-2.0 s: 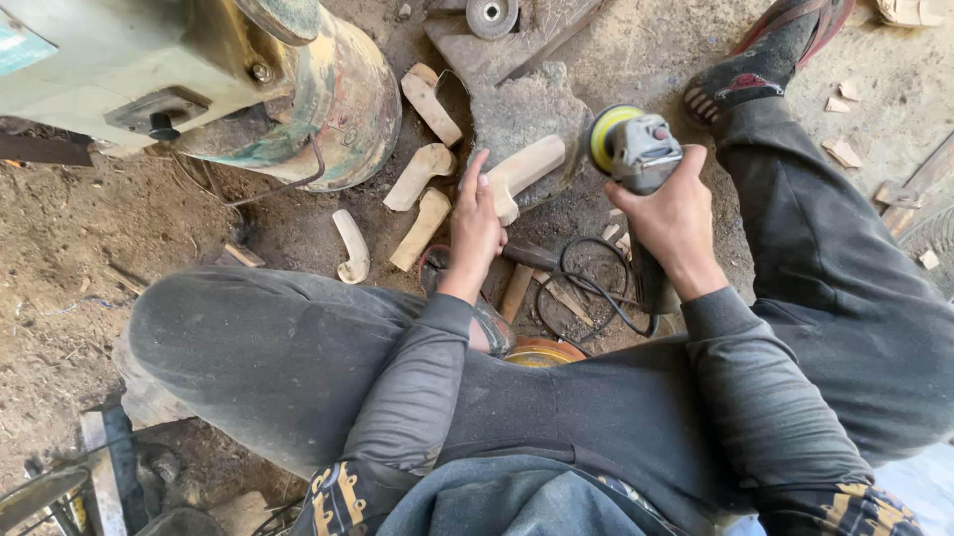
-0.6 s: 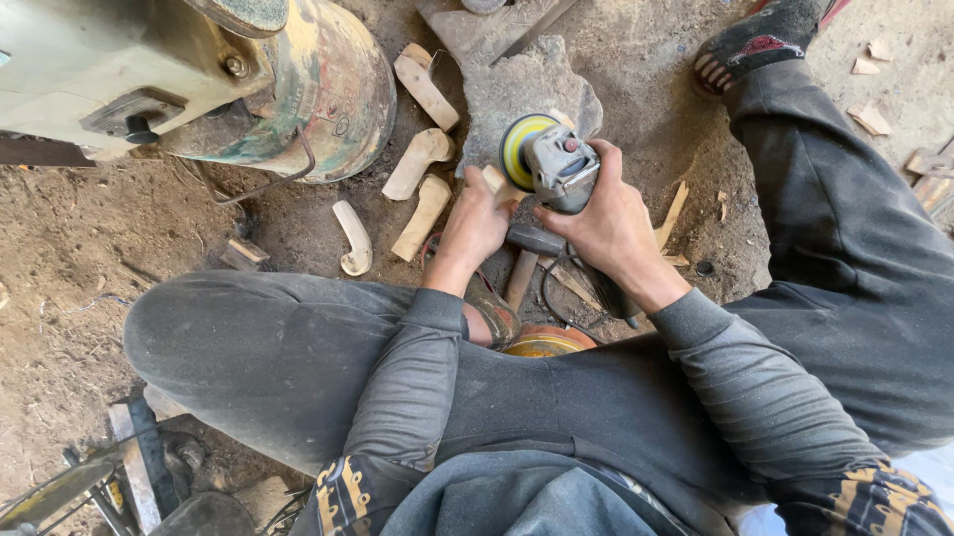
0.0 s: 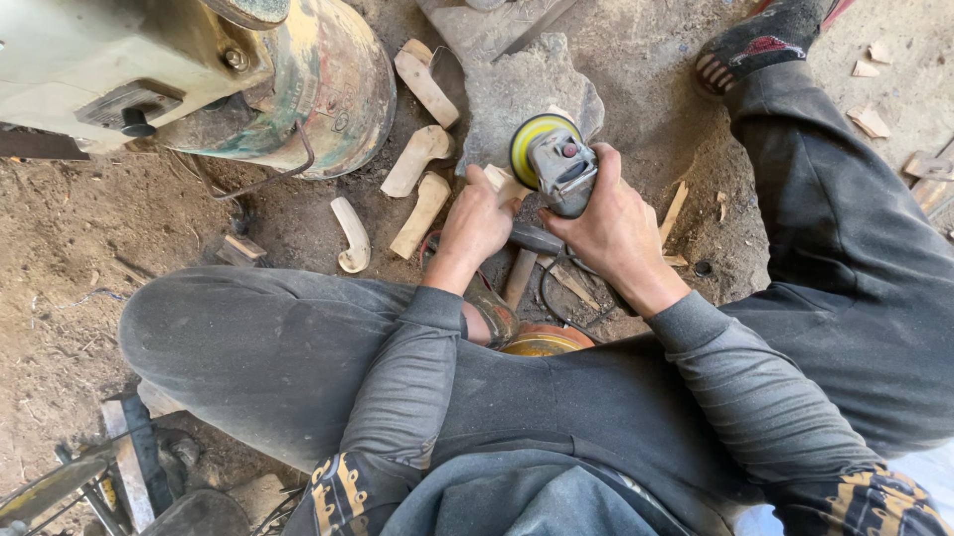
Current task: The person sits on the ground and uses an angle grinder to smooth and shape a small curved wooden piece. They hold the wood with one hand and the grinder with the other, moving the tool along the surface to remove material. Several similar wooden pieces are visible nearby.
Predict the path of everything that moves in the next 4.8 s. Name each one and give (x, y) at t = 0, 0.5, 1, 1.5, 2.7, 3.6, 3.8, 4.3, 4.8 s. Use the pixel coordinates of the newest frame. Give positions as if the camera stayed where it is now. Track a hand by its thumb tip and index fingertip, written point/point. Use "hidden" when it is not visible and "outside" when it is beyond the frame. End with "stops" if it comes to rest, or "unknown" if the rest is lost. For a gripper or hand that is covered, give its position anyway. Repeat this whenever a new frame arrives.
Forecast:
angle grinder with yellow disc: (563, 170) (574, 161) (564, 172) (573, 166) (602, 141) (592, 151) (574, 172) (615, 129) (573, 173)
curved wooden handle piece: (505, 183) (515, 181) (506, 184) (514, 182) (528, 163) (522, 172) (512, 182) (528, 161) (511, 180)
right hand: (544, 217)/(599, 142) (554, 207)/(615, 133) (544, 220)/(602, 148) (555, 213)/(610, 143) (579, 186)/(644, 116) (575, 200)/(633, 129) (562, 221)/(613, 147) (589, 175)/(659, 114) (559, 223)/(613, 153)

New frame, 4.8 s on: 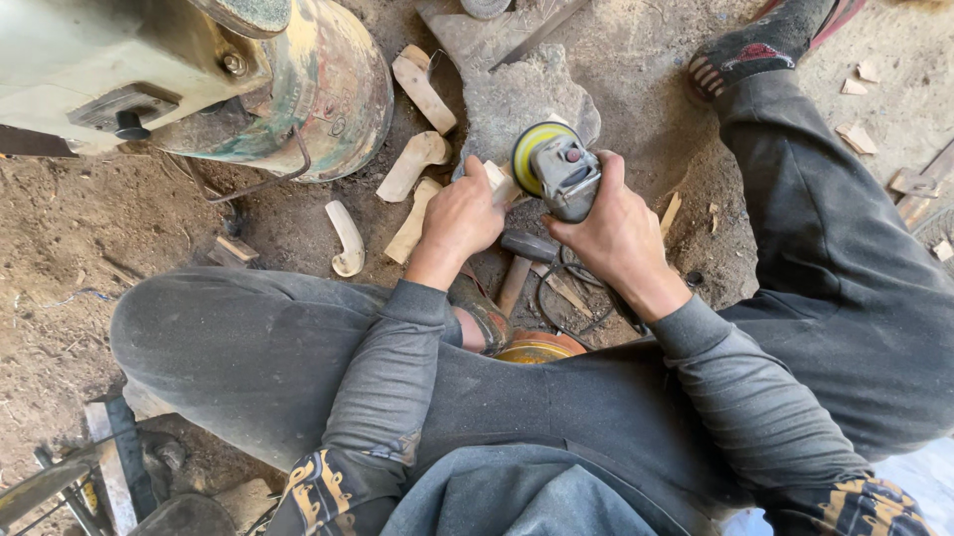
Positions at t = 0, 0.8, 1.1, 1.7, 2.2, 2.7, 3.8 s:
angle grinder with yellow disc: (565, 174) (564, 171) (582, 152) (588, 144) (642, 123) (605, 154) (566, 177)
curved wooden handle piece: (504, 182) (505, 181) (517, 169) (517, 165) (518, 169) (511, 180) (501, 184)
left hand: (498, 206)/(469, 175) (495, 204)/(473, 178) (500, 201)/(474, 175) (493, 203)/(472, 177) (483, 166)/(490, 189) (479, 181)/(492, 204) (469, 169)/(485, 186)
right hand: (550, 224)/(604, 155) (549, 218)/(601, 150) (568, 200)/(624, 133) (569, 189)/(627, 128) (607, 161)/(683, 113) (577, 200)/(645, 138) (549, 222)/(608, 149)

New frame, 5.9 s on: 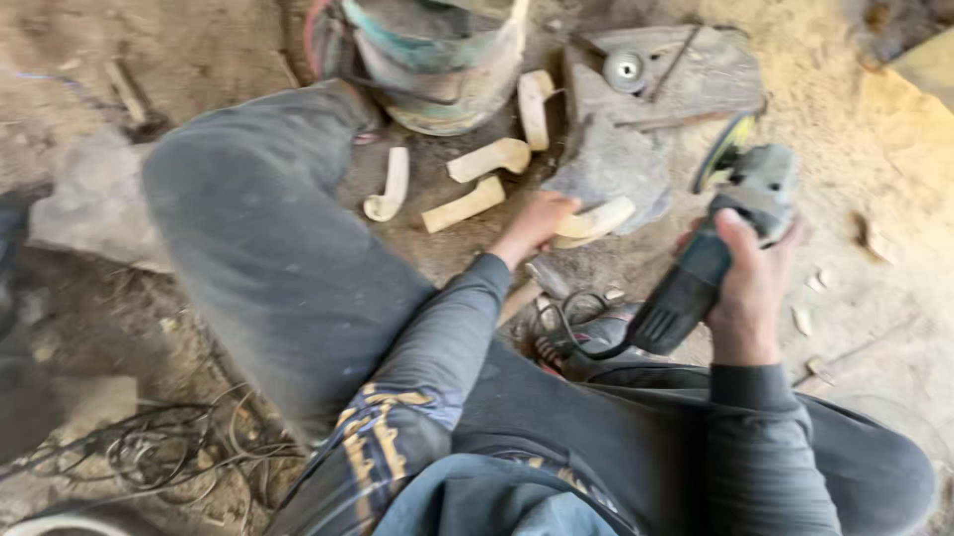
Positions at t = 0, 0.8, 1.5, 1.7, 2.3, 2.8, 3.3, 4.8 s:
angle grinder with yellow disc: (750, 201) (674, 219) (665, 219) (680, 210) (703, 208) (632, 232) (710, 210) (719, 217)
curved wooden handle piece: (595, 222) (584, 204) (585, 206) (590, 204) (596, 206) (574, 205) (597, 211) (613, 208)
left hand: (583, 201)/(582, 205) (564, 180)/(554, 199) (566, 182)/(559, 197) (568, 180)/(560, 198) (568, 180)/(560, 200) (568, 177)/(559, 201) (574, 183)/(563, 203) (622, 245)/(603, 238)
right hand: (728, 225)/(763, 205) (642, 249)/(704, 221) (637, 251)/(700, 221) (645, 243)/(711, 213) (667, 234)/(733, 217) (611, 267)/(669, 228) (674, 234)/(735, 220) (680, 237)/(744, 234)

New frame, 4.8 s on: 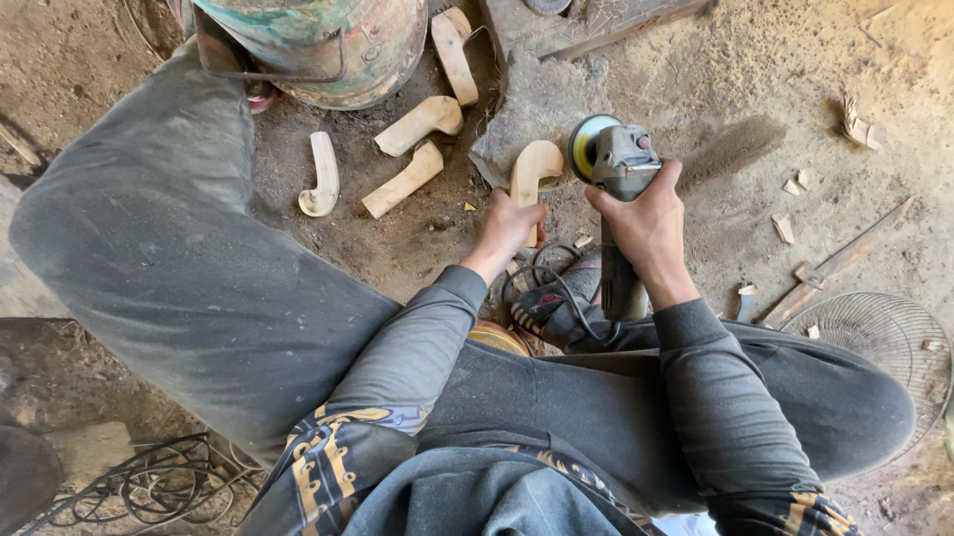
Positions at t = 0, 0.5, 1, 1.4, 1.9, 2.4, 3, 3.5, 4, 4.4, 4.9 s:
angle grinder with yellow disc: (625, 162) (609, 164) (588, 159) (627, 166) (582, 163) (626, 164) (585, 165) (623, 171) (629, 165) (615, 158) (598, 163)
curved wooden handle piece: (529, 170) (532, 171) (529, 171) (535, 166) (529, 179) (538, 168) (529, 176) (534, 164) (537, 159) (516, 151) (515, 147)
left hand: (543, 206)/(526, 201) (547, 206)/(529, 199) (545, 202)/(517, 189) (540, 199)/(515, 184) (543, 201)/(518, 184) (541, 200)/(515, 183) (540, 199)/(515, 183) (537, 197)/(512, 179) (532, 197)/(509, 179) (500, 184)/(480, 156) (499, 184)/(478, 153)
right hand: (590, 189)/(652, 175) (576, 193)/(639, 173) (562, 200)/(624, 158) (593, 189)/(653, 177) (557, 205)/(619, 161) (593, 189)/(653, 172) (560, 206)/(623, 164) (592, 196)/(653, 181) (597, 187)/(657, 173) (582, 187)/(646, 159) (569, 201)/(629, 161)

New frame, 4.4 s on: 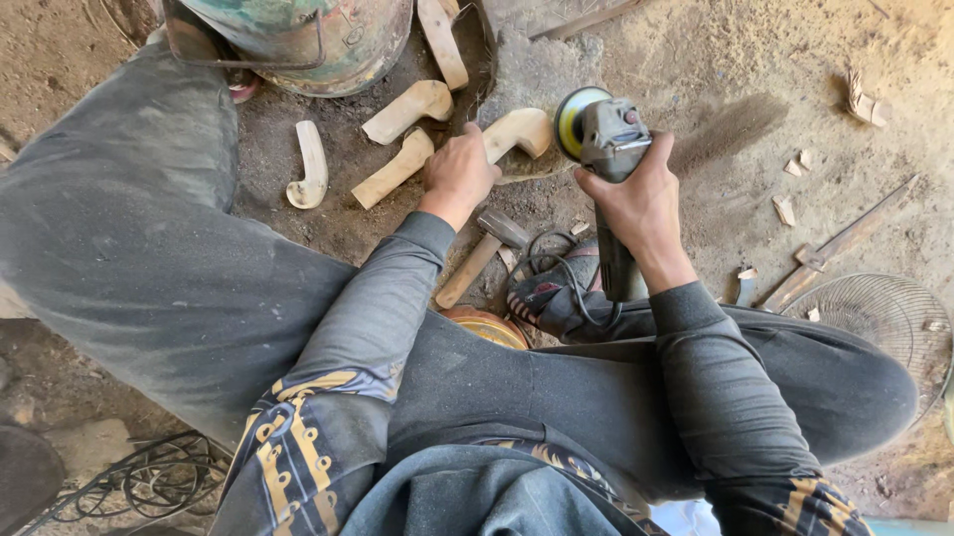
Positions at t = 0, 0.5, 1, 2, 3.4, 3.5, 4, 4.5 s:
angle grinder with yellow disc: (613, 138) (595, 145) (581, 155) (595, 144) (641, 123) (639, 124) (601, 141) (595, 131)
left hand: (494, 170)/(472, 141) (493, 170)/(471, 138) (491, 168)/(472, 139) (476, 156)/(469, 123) (509, 181)/(492, 192) (510, 190)/(495, 202) (508, 189)/(485, 201) (511, 195)/(482, 206)
right hand: (579, 170)/(646, 139) (565, 186)/(627, 142) (560, 192)/(620, 143) (565, 183)/(630, 137) (601, 153)/(671, 122) (601, 155)/(669, 121) (567, 179)/(635, 134) (562, 165)/(629, 127)

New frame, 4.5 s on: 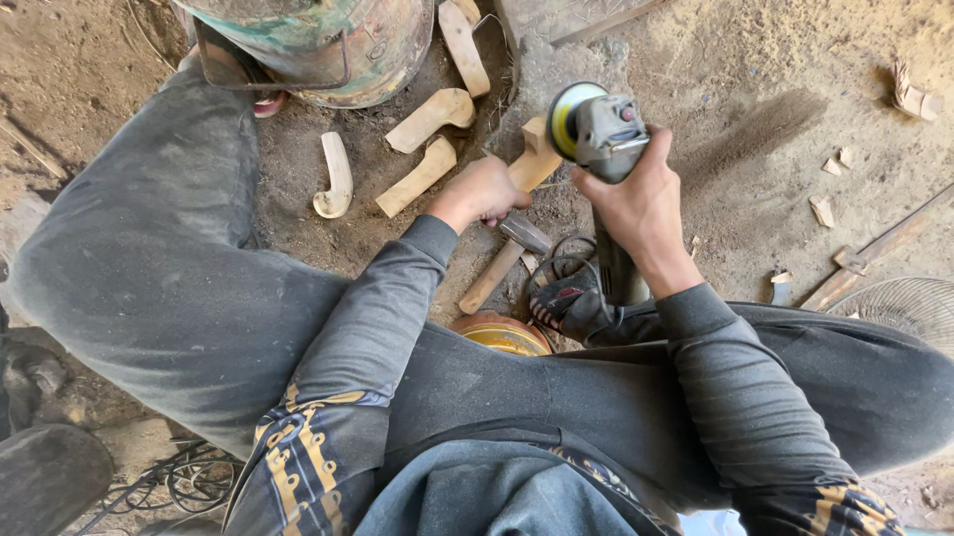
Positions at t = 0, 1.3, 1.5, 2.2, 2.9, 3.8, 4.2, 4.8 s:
angle grinder with yellow disc: (610, 137) (640, 144) (618, 155) (613, 152) (612, 147) (615, 153) (612, 153) (604, 156)
curved wooden handle piece: (534, 158) (518, 147) (519, 149) (530, 148) (535, 149) (537, 150) stops
left hand: (529, 202)/(500, 213) (477, 163)/(479, 158) (478, 162)/(480, 156) (496, 157)/(496, 164) (497, 171)/(495, 172) (495, 174)/(495, 174) (503, 174)/(500, 176) (502, 183)/(501, 181)
right hand: (576, 172)/(645, 131) (605, 176)/(671, 145) (586, 189)/(650, 152) (582, 182)/(649, 150) (575, 184)/(646, 140) (581, 183)/(650, 147) (579, 194)/(653, 145) (578, 199)/(649, 143)

